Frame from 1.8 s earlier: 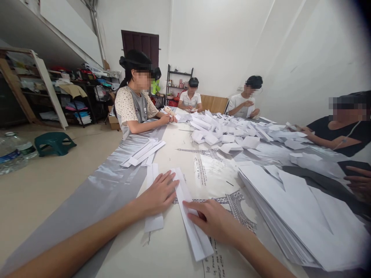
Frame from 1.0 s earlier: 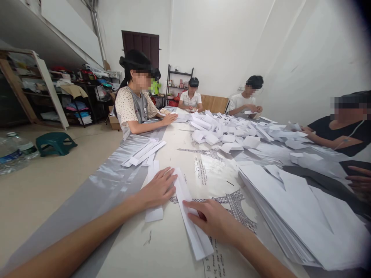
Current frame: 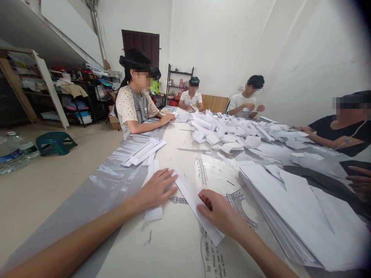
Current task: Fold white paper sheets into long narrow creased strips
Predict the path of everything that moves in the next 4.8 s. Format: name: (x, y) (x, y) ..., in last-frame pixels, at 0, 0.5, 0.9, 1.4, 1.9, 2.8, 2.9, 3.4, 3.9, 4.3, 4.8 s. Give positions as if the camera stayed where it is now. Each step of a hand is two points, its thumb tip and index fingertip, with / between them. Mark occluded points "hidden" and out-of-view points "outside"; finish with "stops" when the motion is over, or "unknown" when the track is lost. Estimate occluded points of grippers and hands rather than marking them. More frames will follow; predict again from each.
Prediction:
white paper strip with lengthwise folds: (195, 205) (196, 205) (196, 206) (194, 204) (193, 194) (192, 199) stops
left hand: (176, 188)/(179, 177) (174, 185)/(177, 170) (172, 185)/(184, 177) (170, 182)/(174, 185) (174, 188)/(177, 191) (178, 192)/(177, 196) (178, 190)/(177, 195) (175, 184)/(178, 188) (172, 181)/(176, 180) (170, 179)/(172, 177) (168, 178)/(171, 179)
right hand: (203, 206)/(207, 208) (199, 210)/(212, 208) (200, 211)/(212, 206) (201, 207)/(207, 212) (208, 197)/(205, 202) (200, 200)/(204, 213) (200, 201)/(205, 213) (198, 200)/(211, 209) (201, 199)/(189, 191) (203, 201)/(188, 196) (203, 202)/(189, 196)

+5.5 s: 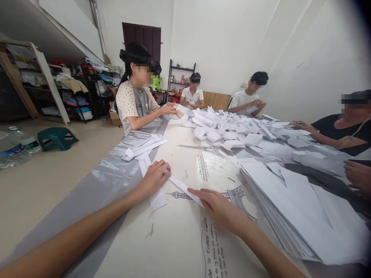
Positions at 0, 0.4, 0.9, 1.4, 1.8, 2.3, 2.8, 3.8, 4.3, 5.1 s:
left hand: (169, 173)/(170, 174) (168, 171)/(170, 175) (169, 171)/(169, 174) (177, 179)/(175, 179) (179, 188)/(181, 181) (177, 185)/(181, 178) (178, 186)/(181, 175) (180, 193)/(185, 176) (181, 194)/(188, 179) (184, 208)/(192, 190)
right hand: (205, 199)/(188, 190) (204, 198)/(188, 190) (204, 199)/(188, 190) (205, 200)/(188, 192) (205, 199)/(189, 191) (205, 199)/(189, 191) (205, 198)/(191, 191) (206, 196)/(204, 200) (206, 198)/(205, 201) (207, 198)/(209, 201)

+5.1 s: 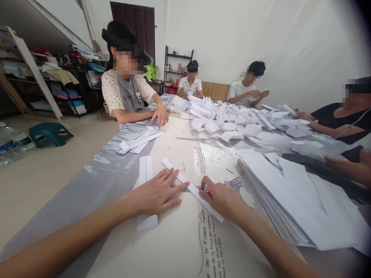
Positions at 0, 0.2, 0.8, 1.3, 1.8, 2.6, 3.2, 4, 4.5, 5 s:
white paper strip with lengthwise folds: (190, 187) (190, 187) (190, 186) (191, 186) (193, 187) (188, 187) (187, 187) (185, 186) (184, 186) (182, 181)
left hand: (181, 201)/(189, 183) (182, 205)/(191, 187) (188, 210)/(199, 194) (188, 210)/(199, 197) (186, 209)/(201, 200) (187, 210)/(196, 202) (183, 211)/(200, 204) (184, 215)/(200, 207) (178, 204)/(192, 184) (175, 192)/(186, 176)
right hand: (204, 190)/(206, 193) (204, 190)/(207, 194) (204, 192)/(206, 196) (205, 194)/(205, 194) (207, 201)/(205, 196) (205, 210)/(208, 204) (204, 210)/(218, 206) (196, 221)/(205, 229) (195, 219)/(203, 228) (192, 196)/(193, 194)

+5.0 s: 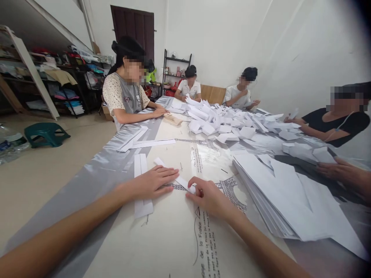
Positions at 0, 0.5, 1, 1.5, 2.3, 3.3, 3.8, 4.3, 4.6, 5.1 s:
white paper strip with lengthwise folds: (180, 180) (179, 179) (179, 182) (182, 180) (183, 170) (180, 180) (176, 176) (199, 164) (190, 184) (182, 194)
white paper strip with center seam: (142, 184) (142, 184) (142, 184) (142, 184) (142, 184) (142, 184) (142, 184) (155, 188) (160, 190) (166, 190)
left hand: (173, 190)/(183, 175) (174, 183)/(180, 178) (169, 177)/(168, 183) (163, 173)/(162, 178) (157, 164)/(155, 171) (152, 164)/(149, 170) (153, 159)/(149, 167) unknown
right hand: (188, 194)/(190, 192) (194, 185)/(194, 192) (192, 183)/(194, 193) (200, 180)/(200, 189) (214, 170)/(213, 175) (199, 188)/(199, 191) (195, 189)/(189, 182) (199, 177)/(203, 178) (190, 189)/(190, 170) (183, 197)/(180, 197)

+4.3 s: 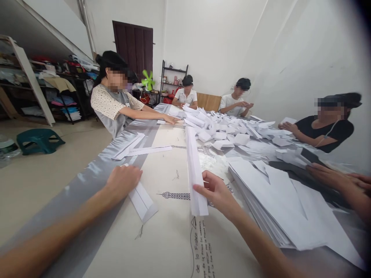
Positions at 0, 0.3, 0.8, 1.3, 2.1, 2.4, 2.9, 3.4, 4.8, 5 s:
white paper strip with lengthwise folds: (195, 171) (186, 192) (179, 202) (178, 203) (172, 198) stops
white paper strip with center seam: (149, 196) (157, 199) (162, 199) (162, 199) (156, 195) stops
right hand: (195, 185)/(199, 186) (186, 197)/(187, 178) (179, 206)/(176, 206) (182, 202)/(179, 206) (173, 239)/(171, 244) (172, 237)/(173, 240) (176, 229)/(177, 238) (174, 222)/(165, 214) (176, 215)/(175, 223) (180, 224)/(172, 226)

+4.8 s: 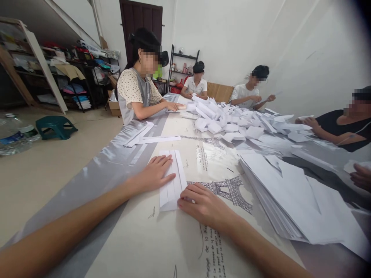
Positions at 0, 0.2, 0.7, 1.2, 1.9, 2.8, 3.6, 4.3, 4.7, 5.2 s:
white paper strip with lengthwise folds: (181, 183) (181, 183) (182, 182) (182, 182) (181, 182) (181, 170) (186, 155) stops
left hand: (175, 175)/(175, 161) (175, 175)/(175, 161) (175, 175)/(175, 162) (176, 175)/(175, 162) (175, 175)/(174, 162) (173, 172)/(176, 158) (178, 179)/(186, 174) stops
right hand: (186, 201)/(184, 207) (189, 208)/(181, 210) (190, 220)/(179, 207) (192, 219)/(179, 206) (192, 219)/(179, 208) (197, 201)/(180, 199) (190, 181)/(179, 172) (189, 178)/(182, 178) (191, 176)/(187, 180) (193, 179)/(187, 177)

